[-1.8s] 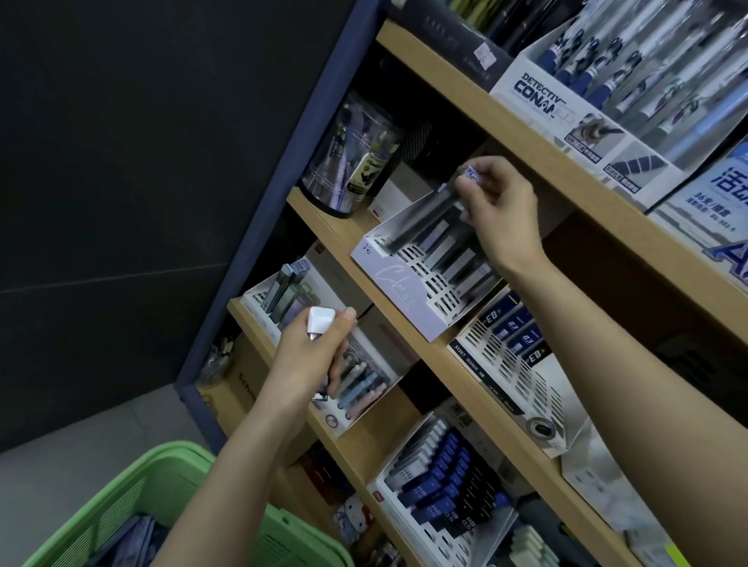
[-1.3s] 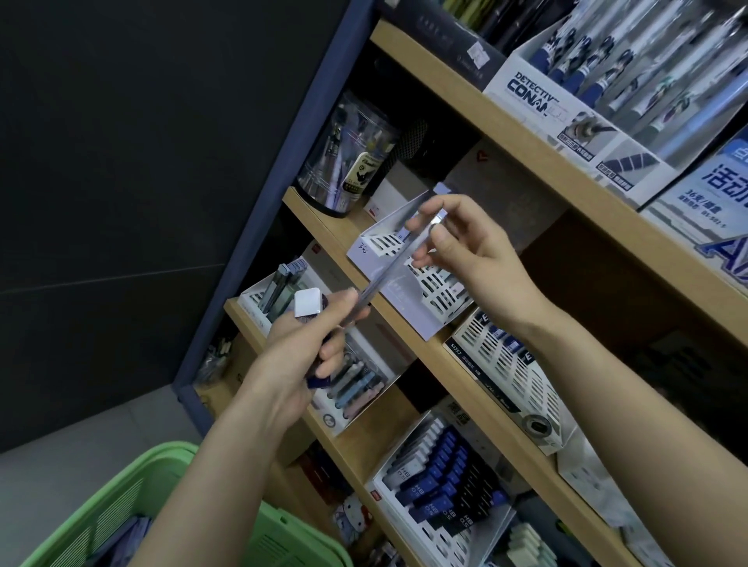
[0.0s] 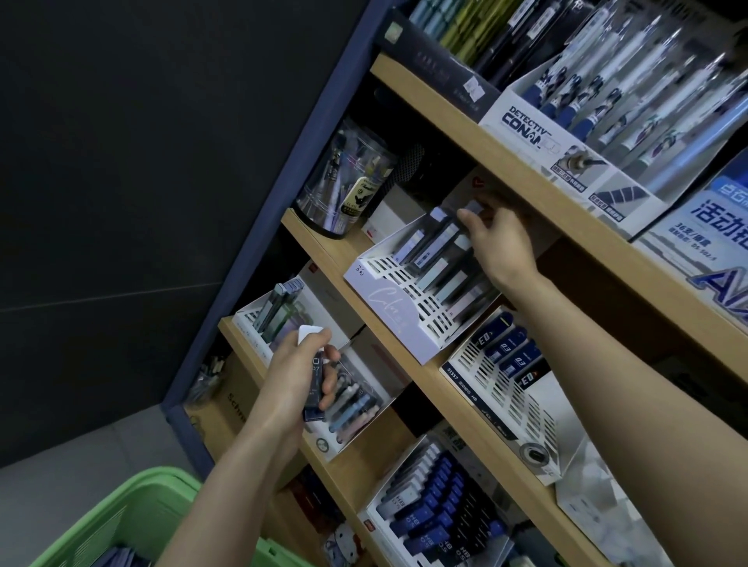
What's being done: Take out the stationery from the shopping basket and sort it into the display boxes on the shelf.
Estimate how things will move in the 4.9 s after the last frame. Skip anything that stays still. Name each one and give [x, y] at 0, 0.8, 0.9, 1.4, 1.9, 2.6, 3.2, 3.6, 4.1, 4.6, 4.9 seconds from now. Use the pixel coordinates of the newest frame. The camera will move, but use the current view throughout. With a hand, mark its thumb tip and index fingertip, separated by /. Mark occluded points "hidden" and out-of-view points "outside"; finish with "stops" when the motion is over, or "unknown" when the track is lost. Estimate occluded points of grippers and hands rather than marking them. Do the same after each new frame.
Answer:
long lead case with purple cap: [445, 237] [430, 250] [430, 251] [434, 247] stops
short clear lead case with white cap: [312, 354] [320, 362] [319, 362] [332, 369] [445, 397] outside [711, 510] [670, 511] [675, 503] stops
navy blue lead case: [313, 395] [319, 405] [319, 405] [325, 414] [353, 435] [583, 518] [642, 554] [640, 557] [621, 539] [605, 489] [584, 415]
left hand: [328, 331]/[330, 348] [338, 340]/[340, 347] [336, 339]/[339, 354] [329, 332]/[354, 354] [360, 392]/[378, 413] [596, 485]/[593, 513] [655, 530]/[653, 555] [649, 535]/[651, 562] [625, 541]/[639, 535] [577, 483]/[596, 491] [538, 424]/[537, 423]
right hand: [462, 207]/[467, 223] [454, 224]/[453, 220] [451, 229]/[455, 218] [319, 376]/[326, 322] [443, 378]/[444, 376] outside [712, 485]/[704, 471] [661, 487]/[663, 480] [693, 497]/[678, 494] [630, 500]/[625, 475] [597, 405]/[595, 397]

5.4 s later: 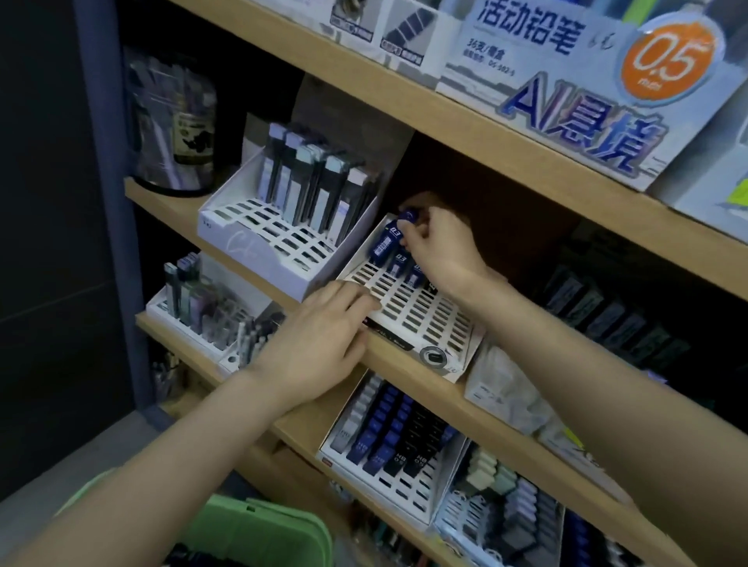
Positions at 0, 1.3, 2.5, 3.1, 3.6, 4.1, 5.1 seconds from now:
navy blue lead case: [393, 237] [381, 249] hidden hidden hidden hidden hidden
left hand: [365, 333]/[376, 309] [363, 334]/[376, 303] outside outside outside outside outside
right hand: [402, 218]/[403, 218] [389, 236]/[384, 209] outside outside outside outside outside

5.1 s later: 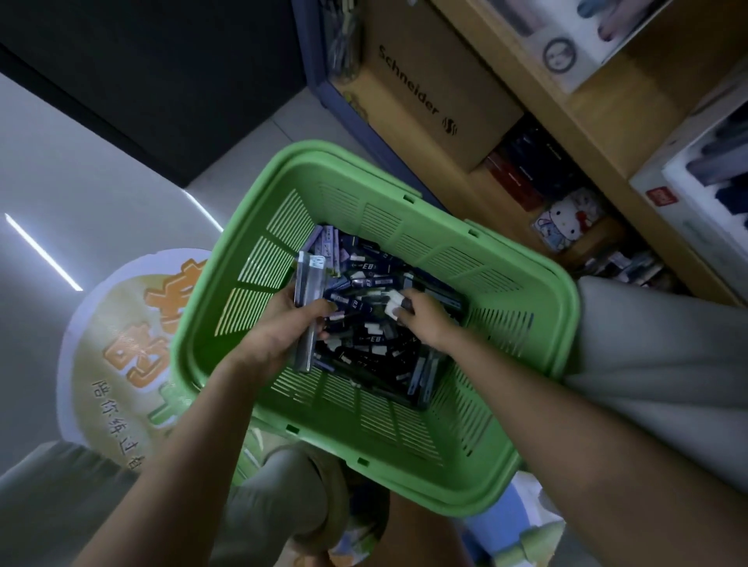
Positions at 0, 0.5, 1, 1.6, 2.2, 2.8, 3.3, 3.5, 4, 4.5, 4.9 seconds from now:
long lead case with light blue cap: [311, 313] [345, 326] [517, 374] hidden hidden hidden hidden hidden hidden hidden hidden
long lead case with light blue cap: [299, 306] [328, 322] [485, 367] hidden hidden hidden hidden hidden hidden hidden hidden
short clear lead case with white cap: [399, 304] [400, 292] [655, 320] hidden hidden hidden hidden hidden hidden hidden hidden
short clear lead case with white cap: [392, 312] [384, 305] [569, 316] hidden hidden hidden hidden hidden hidden hidden hidden
left hand: [337, 310]/[325, 289] [380, 304]/[368, 310] [624, 325]/[581, 338] unknown
right hand: [395, 307]/[399, 289] [381, 293]/[373, 283] [655, 308]/[614, 270] unknown

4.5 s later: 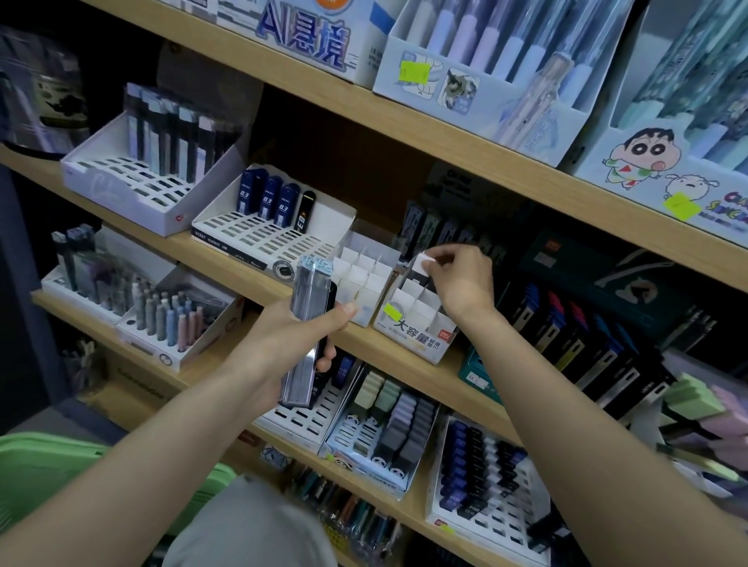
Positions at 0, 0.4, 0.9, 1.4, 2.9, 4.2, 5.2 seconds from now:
long lead case with light blue cap: [310, 333] [301, 341] [248, 353] [156, 360] [157, 327] [153, 322] [183, 131]
long lead case with light blue cap: [297, 330] [288, 338] [239, 352] [139, 362] [142, 324] [136, 318] [77, 287]
black lead case: [330, 304] [319, 319] [272, 358] [229, 325] [319, 217] [314, 224] [314, 224]
navy blue lead case: hidden hidden hidden hidden hidden [119, 291] [44, 257]
left hand: [357, 300]/[346, 310] [344, 300]/[328, 330] [266, 295]/[275, 332] [193, 308]/[213, 310] [187, 279]/[170, 306] [128, 269]/[177, 280] [64, 241]/[96, 245]
right hand: [428, 257]/[428, 250] [418, 257]/[425, 237] [254, 369]/[274, 344] [220, 340]/[217, 340] [319, 195]/[324, 205] [121, 328]/[148, 290] [181, 127]/[193, 122]

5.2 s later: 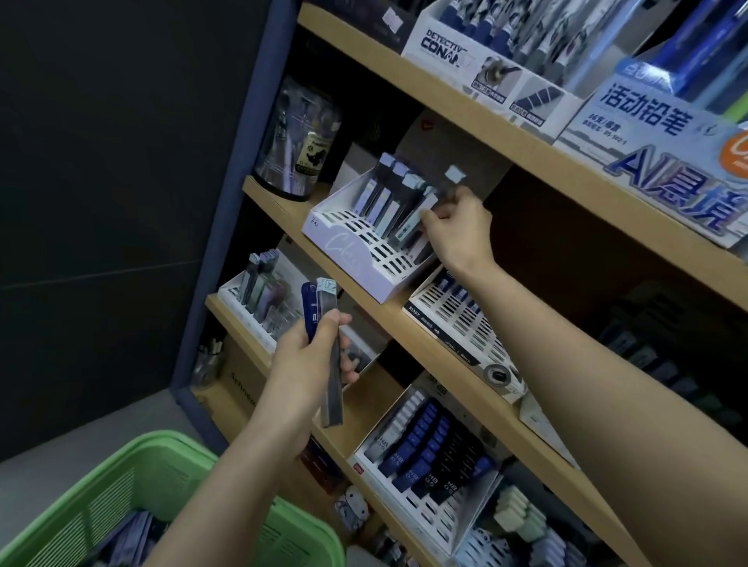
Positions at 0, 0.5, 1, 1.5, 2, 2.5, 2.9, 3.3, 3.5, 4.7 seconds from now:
long lead case with light blue cap: [425, 208] [413, 216] stops
long lead case with light blue cap: [330, 353] [341, 357] [330, 361] [343, 357] [369, 337] [371, 307] [412, 193] [404, 200] [400, 201] [391, 207]
navy blue lead case: [311, 317] [323, 322] [312, 321] [324, 322] [343, 337] [325, 327] [284, 306] [285, 299] [294, 303] [309, 300]
left hand: [333, 306]/[352, 314] [343, 310]/[362, 319] [333, 313]/[354, 322] [345, 315]/[367, 319] [360, 324]/[392, 347] [340, 320]/[343, 352] [294, 289]/[290, 288] [288, 286]/[292, 310] [298, 292]/[298, 314] [306, 291]/[316, 313]
right hand: [426, 205]/[436, 201] [407, 226]/[414, 232] [421, 207]/[431, 213] [427, 203]/[434, 173] [389, 285]/[376, 286] [386, 283]/[381, 267] [434, 166]/[440, 152] [422, 167]/[426, 153] [409, 175]/[412, 162] [358, 225]/[353, 242]

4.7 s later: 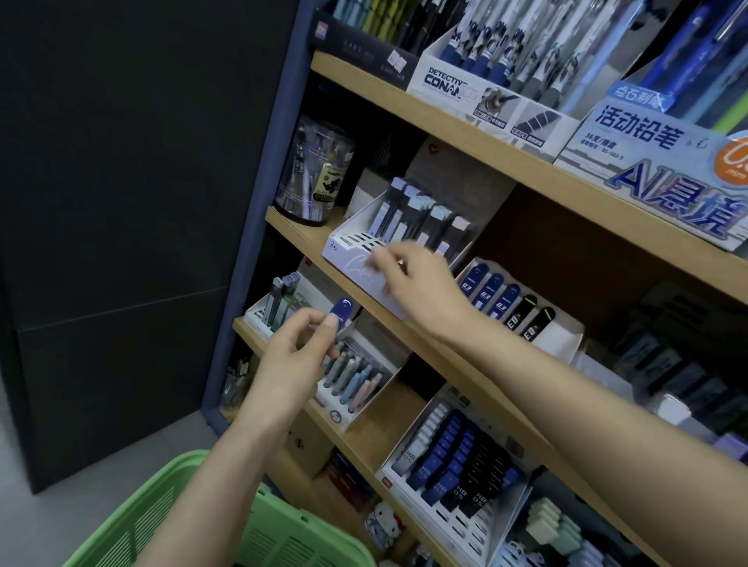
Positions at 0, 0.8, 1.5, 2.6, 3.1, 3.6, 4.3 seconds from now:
navy blue lead case: [334, 320] [450, 377] [499, 292] [492, 290] [486, 296] hidden hidden
left hand: [331, 312]/[341, 332] [417, 367]/[430, 383] [488, 341]/[473, 342] [490, 361]/[474, 345] [490, 361]/[474, 343] [426, 399]/[414, 386] outside
right hand: [375, 248]/[371, 263] [473, 375]/[469, 375] [508, 270]/[510, 269] [501, 269]/[504, 269] [493, 280]/[489, 265] [471, 302]/[468, 285] outside

